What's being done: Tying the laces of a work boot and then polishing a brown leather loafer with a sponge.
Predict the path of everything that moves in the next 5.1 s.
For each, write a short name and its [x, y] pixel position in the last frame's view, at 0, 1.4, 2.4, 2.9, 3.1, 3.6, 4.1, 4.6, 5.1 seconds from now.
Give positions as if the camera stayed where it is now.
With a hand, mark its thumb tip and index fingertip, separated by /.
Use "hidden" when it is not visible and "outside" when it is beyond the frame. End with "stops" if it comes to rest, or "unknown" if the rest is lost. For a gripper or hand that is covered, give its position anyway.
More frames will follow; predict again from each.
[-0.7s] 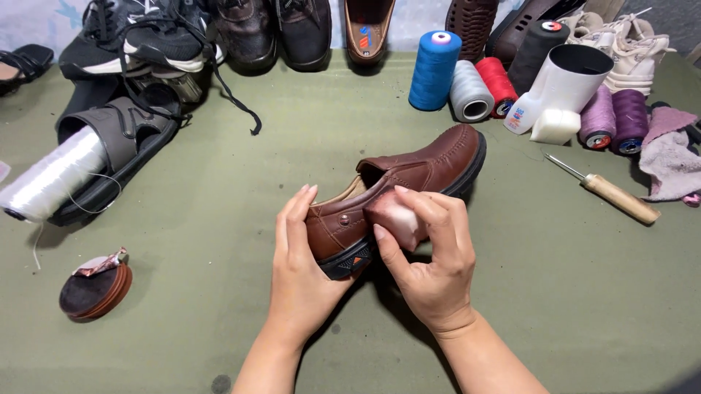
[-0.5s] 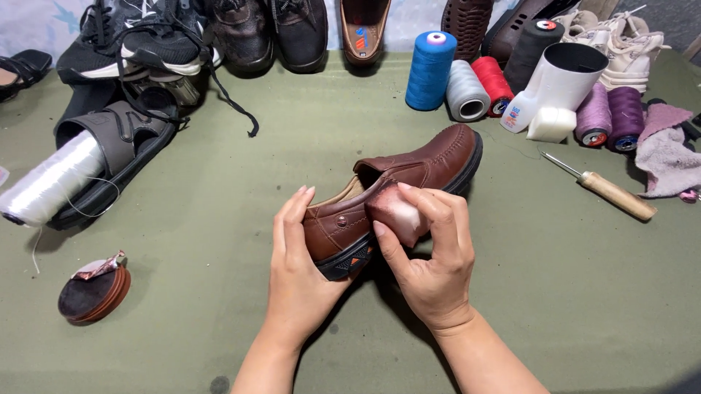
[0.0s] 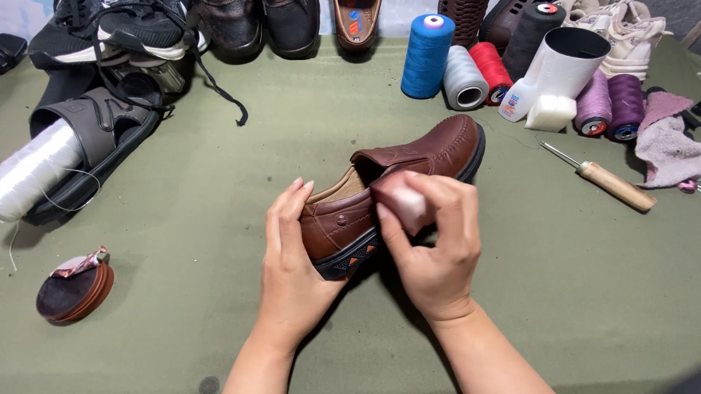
polish-stained white sponge: [402, 199] [368, 224] [352, 224] [329, 241] [358, 223] [327, 248] [364, 223] [354, 239] [368, 231]
left hand: [366, 255]/[309, 187] [350, 256]/[307, 189] [347, 252]/[288, 183] [336, 248]/[288, 183] [350, 254]/[290, 183] [329, 247]/[290, 184] [349, 253]/[291, 183] [345, 251]/[292, 184] [353, 257]/[293, 185]
right hand: [380, 209]/[404, 184] [352, 228]/[361, 196] [342, 230]/[340, 205] [327, 243]/[325, 216] [343, 226]/[344, 203] [331, 253]/[328, 220] [349, 223]/[353, 203] [347, 241]/[350, 215] [358, 233]/[362, 209]

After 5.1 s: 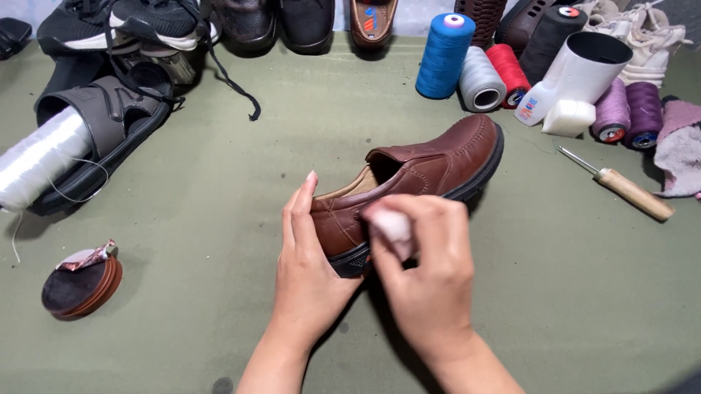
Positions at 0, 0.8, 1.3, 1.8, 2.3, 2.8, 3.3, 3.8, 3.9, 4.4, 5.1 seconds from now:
polish-stained white sponge: [390, 229] [376, 240] [399, 228] [406, 224] [386, 237] [403, 227] [386, 239] [390, 243] [401, 234] [438, 202] [431, 204]
right hand: [379, 231]/[385, 206] [367, 246]/[397, 210] [380, 232]/[413, 204] [386, 230]/[421, 202] [374, 239]/[401, 210] [387, 232]/[413, 204] [367, 240]/[396, 214] [370, 239]/[400, 216] [379, 231]/[412, 205] [412, 196]/[438, 180] [404, 202]/[442, 184]

